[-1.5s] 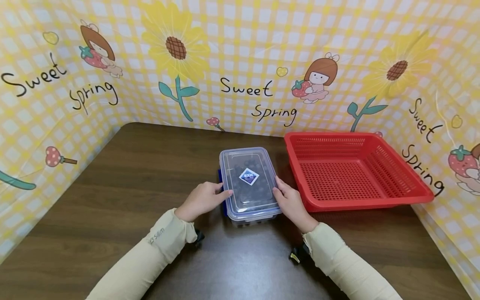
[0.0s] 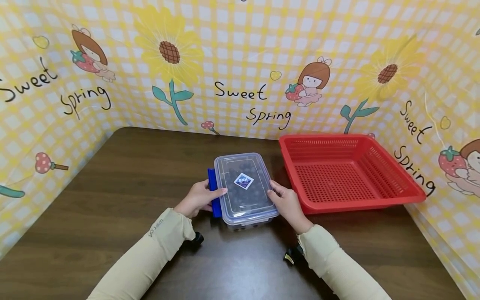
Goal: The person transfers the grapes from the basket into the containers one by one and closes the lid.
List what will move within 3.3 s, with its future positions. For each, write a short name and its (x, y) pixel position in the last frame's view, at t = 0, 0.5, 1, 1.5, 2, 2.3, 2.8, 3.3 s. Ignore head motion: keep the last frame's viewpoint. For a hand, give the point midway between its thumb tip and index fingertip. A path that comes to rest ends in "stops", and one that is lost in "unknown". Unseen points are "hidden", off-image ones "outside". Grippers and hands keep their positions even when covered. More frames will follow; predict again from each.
clear grape container with blue latches: (245, 201) (246, 202) (245, 202) (245, 200) (243, 197) (241, 191) stops
left hand: (216, 186) (216, 185) (217, 184) (219, 183) (219, 178) (217, 173) stops

